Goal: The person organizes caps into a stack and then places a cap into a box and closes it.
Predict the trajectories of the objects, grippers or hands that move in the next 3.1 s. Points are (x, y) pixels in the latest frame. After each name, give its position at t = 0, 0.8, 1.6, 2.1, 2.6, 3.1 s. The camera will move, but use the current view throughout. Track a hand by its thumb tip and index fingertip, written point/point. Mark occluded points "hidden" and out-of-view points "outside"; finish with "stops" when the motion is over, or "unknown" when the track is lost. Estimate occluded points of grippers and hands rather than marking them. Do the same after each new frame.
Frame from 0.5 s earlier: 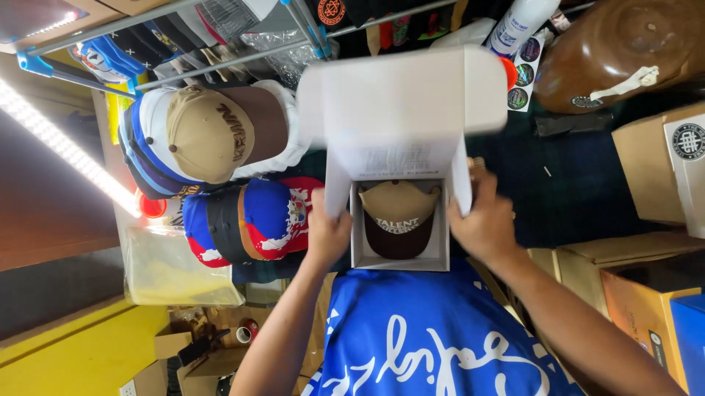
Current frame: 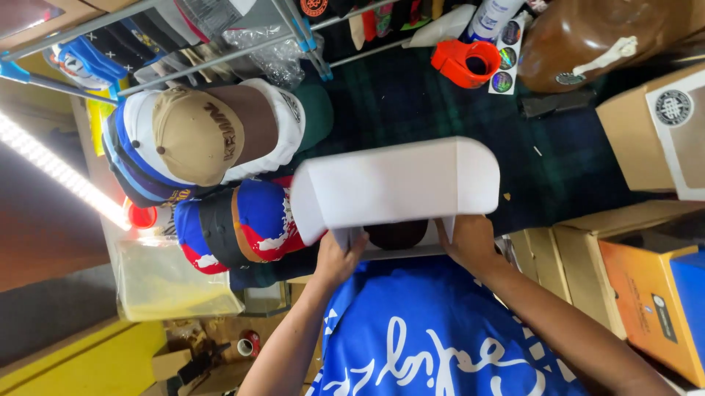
white TAMBAY cardboard box: (397, 204) (393, 218) (390, 240) (390, 228) (379, 222) (374, 189)
left hand: (365, 241)/(360, 231) (351, 263)/(366, 233) (354, 270)/(346, 249) (354, 269)/(347, 249) (331, 228)/(330, 213) (331, 192)/(321, 168)
right hand: (436, 216)/(446, 208) (452, 260)/(430, 250) (417, 270)/(434, 261) (427, 266)/(436, 261) (425, 233)/(439, 215) (416, 194)/(430, 175)

